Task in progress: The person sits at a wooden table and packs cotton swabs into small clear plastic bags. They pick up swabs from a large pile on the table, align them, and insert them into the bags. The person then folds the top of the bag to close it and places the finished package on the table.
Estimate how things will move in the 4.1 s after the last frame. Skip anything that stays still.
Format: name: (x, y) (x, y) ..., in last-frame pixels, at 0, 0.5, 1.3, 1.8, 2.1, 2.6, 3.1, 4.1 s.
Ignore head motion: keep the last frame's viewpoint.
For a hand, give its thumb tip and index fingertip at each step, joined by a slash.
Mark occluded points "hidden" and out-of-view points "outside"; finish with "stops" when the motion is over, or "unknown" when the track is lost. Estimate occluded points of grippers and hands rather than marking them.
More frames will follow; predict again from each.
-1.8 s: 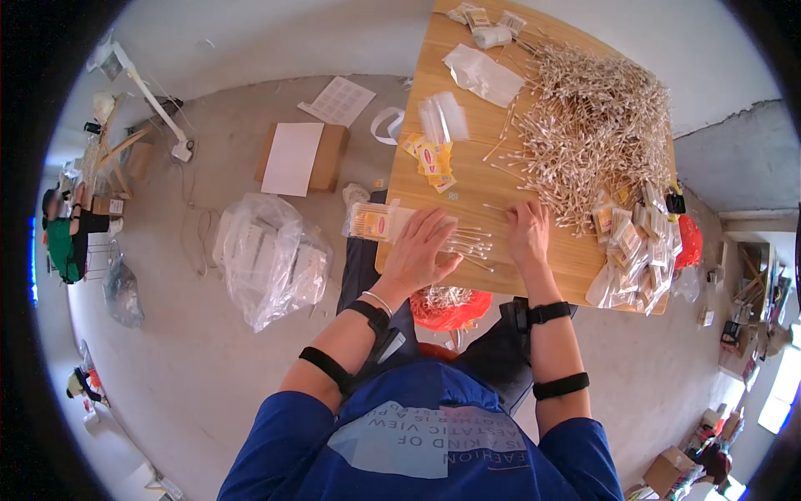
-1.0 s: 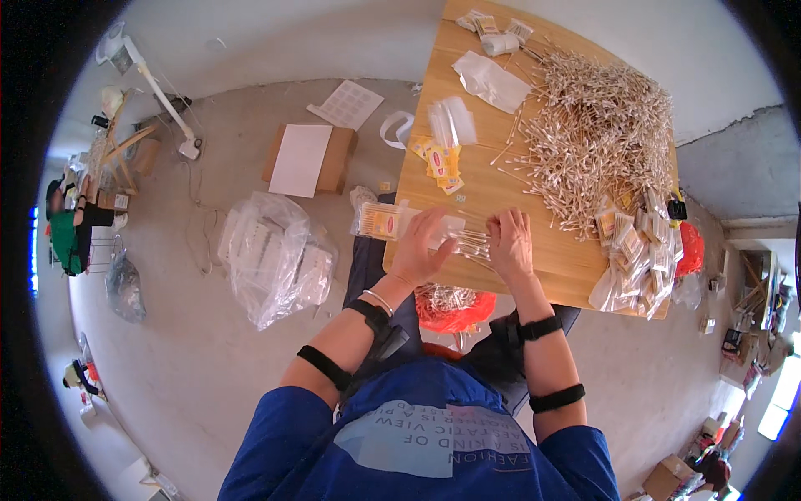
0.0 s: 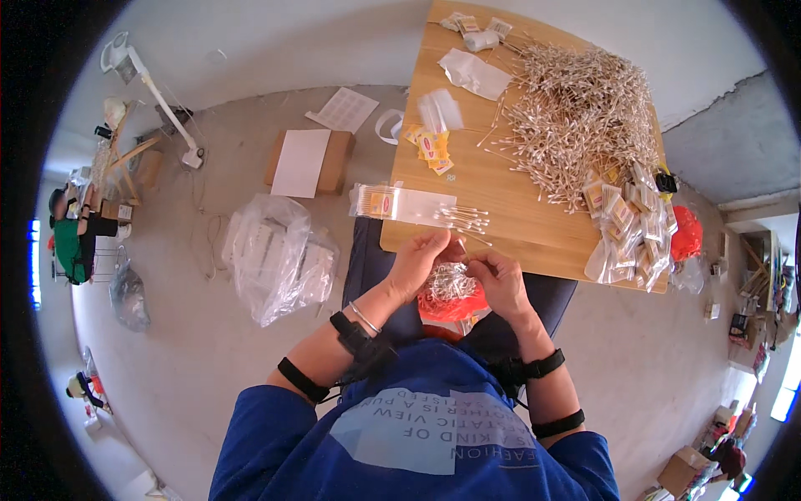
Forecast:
single cotton swab: (461, 253) (455, 277) hidden hidden hidden hidden hidden hidden
left hand: (445, 230)/(459, 243) (448, 271)/(444, 276) (438, 233)/(435, 203) (439, 234)/(440, 213) (444, 230)/(444, 207) (446, 235)/(448, 213) stops
right hand: (470, 264)/(465, 264) (463, 290)/(461, 288) (480, 242)/(478, 235) (472, 237)/(470, 232) (471, 233)/(470, 224) (475, 219)/(474, 208) (473, 212)/(474, 207) (458, 208)/(460, 205)

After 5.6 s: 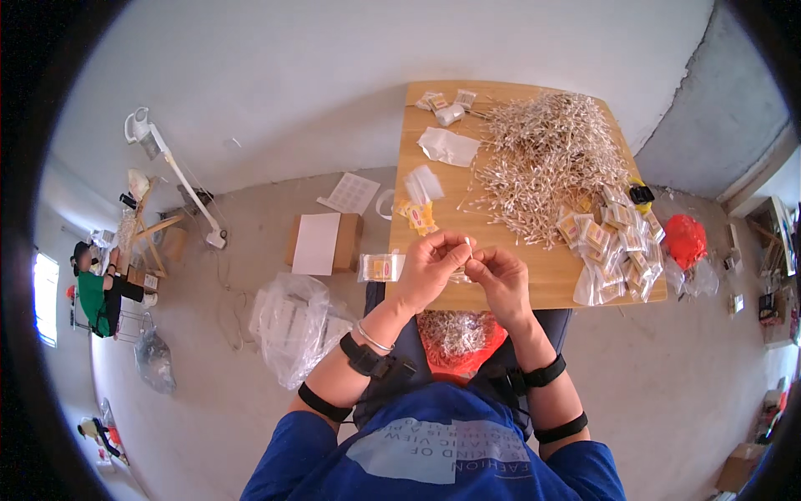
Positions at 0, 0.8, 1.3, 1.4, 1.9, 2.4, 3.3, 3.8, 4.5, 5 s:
single cotton swab: (469, 249) (464, 274) (447, 318) (448, 315) (454, 301) hidden hidden hidden hidden hidden
single cotton swab: hidden hidden hidden hidden hidden hidden (451, 261) (465, 269) (467, 276) (466, 276)
left hand: (466, 246)/(471, 241) (455, 265)/(462, 266) (442, 314)/(442, 317) (443, 307)/(444, 310) (449, 295)/(454, 293) (445, 304)/(445, 291) (452, 258)/(456, 255) (458, 264)/(468, 262) stops
right hand: (468, 261)/(467, 259) (464, 283)/(459, 286) (449, 328)/(450, 328) (450, 321)/(450, 324) (458, 307)/(453, 315) (465, 296)/(470, 293) (457, 271)/(460, 263) (468, 285)/(470, 280) (469, 291)/(468, 289) (469, 289)/(465, 288)

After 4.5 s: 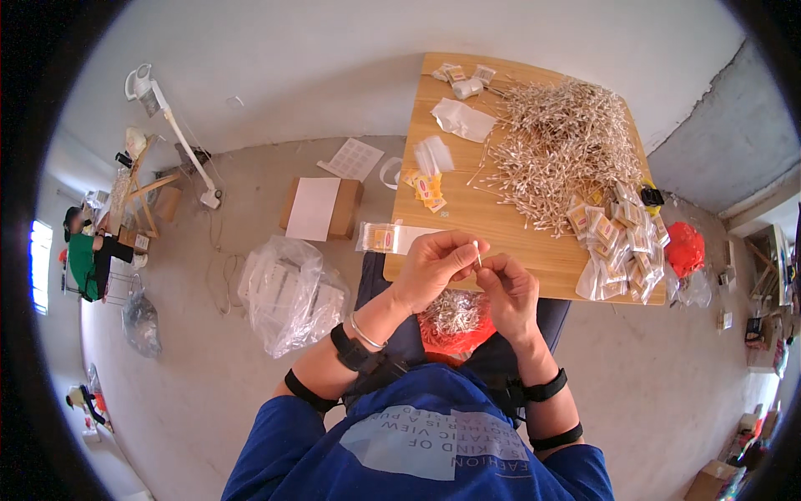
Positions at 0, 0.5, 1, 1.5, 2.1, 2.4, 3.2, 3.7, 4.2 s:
single cotton swab: (478, 256) (477, 256) (474, 253) (457, 273) (454, 283) hidden hidden hidden hidden
left hand: (473, 249)/(481, 247) (472, 243)/(480, 242) (474, 250)/(480, 250) (450, 261)/(457, 264) (445, 281)/(445, 284) (447, 286)/(447, 278) (440, 268)/(435, 241) stops
right hand: (478, 271)/(476, 269) (478, 269)/(474, 267) (478, 268)/(469, 269) (462, 284)/(461, 285) (462, 275)/(460, 280) (467, 253)/(469, 239) (464, 275)/(465, 259) (453, 267)/(467, 234) (443, 294)/(458, 254)

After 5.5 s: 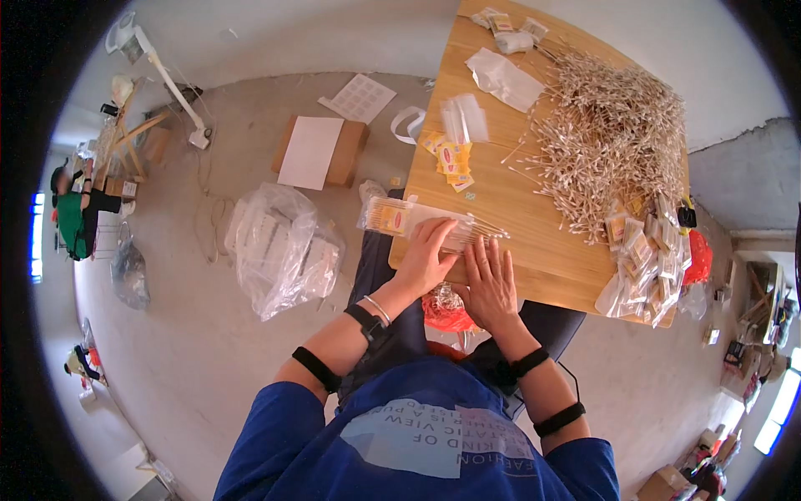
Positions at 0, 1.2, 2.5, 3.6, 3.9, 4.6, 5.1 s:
small bunch of cotton swabs: (473, 235) (464, 231) (462, 232) (450, 233) stops
left hand: (452, 256)/(454, 221) (450, 248)/(448, 208) (449, 223)/(448, 199) (434, 220)/(439, 196) (427, 218)/(440, 196) (432, 216)/(443, 192) (425, 213)/(439, 190)
right hand: (452, 288)/(470, 245) (459, 255)/(486, 215) (476, 229)/(485, 203) (463, 227)/(463, 209) (455, 253)/(466, 214) (436, 248)/(467, 215) (436, 246)/(463, 213)

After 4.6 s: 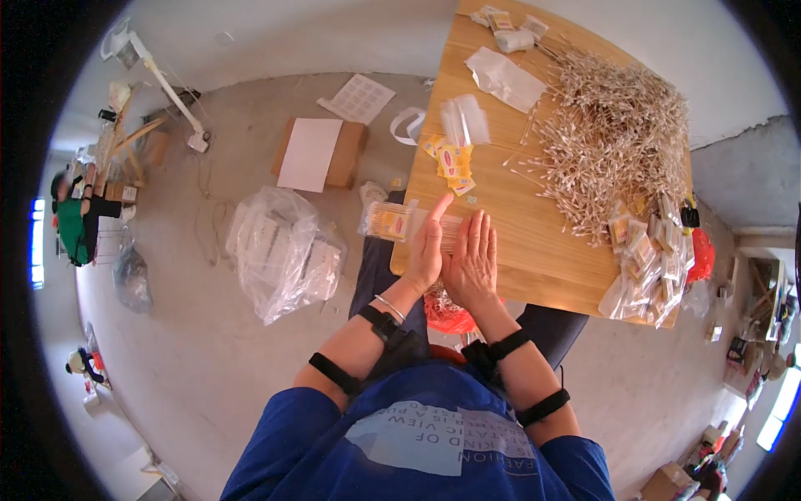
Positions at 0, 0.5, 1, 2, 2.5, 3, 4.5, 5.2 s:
left hand: (433, 221)/(444, 195) (426, 218)/(440, 193) (427, 219)/(441, 193) (420, 219)/(438, 196) (429, 221)/(442, 197) (422, 218)/(441, 197) (436, 219)/(442, 201) (461, 282)/(450, 246)
right hand: (438, 252)/(469, 218) (437, 250)/(464, 215) (439, 252)/(458, 216) (455, 251)/(476, 209) (468, 233)/(473, 207) (459, 254)/(476, 213) (437, 266)/(467, 220) (453, 271)/(468, 219)

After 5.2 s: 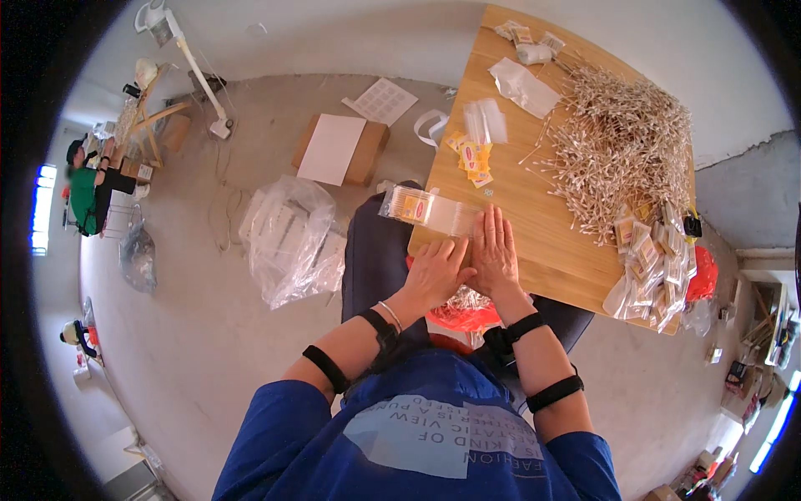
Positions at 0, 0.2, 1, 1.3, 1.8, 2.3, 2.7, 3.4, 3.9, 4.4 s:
left hand: (474, 271)/(465, 237) (473, 271)/(463, 237) (477, 266)/(465, 230) (475, 264)/(466, 229) (468, 254)/(467, 225) (463, 249)/(466, 221) (462, 248)/(467, 221) (462, 246)/(467, 214) stops
right hand: (465, 263)/(483, 213) (467, 264)/(483, 214) (466, 260)/(483, 214) (467, 258)/(482, 214) (464, 255)/(482, 213) (464, 250)/(481, 213) (465, 250)/(482, 213) (461, 252)/(480, 213) (454, 260)/(481, 211) (448, 266)/(480, 211)

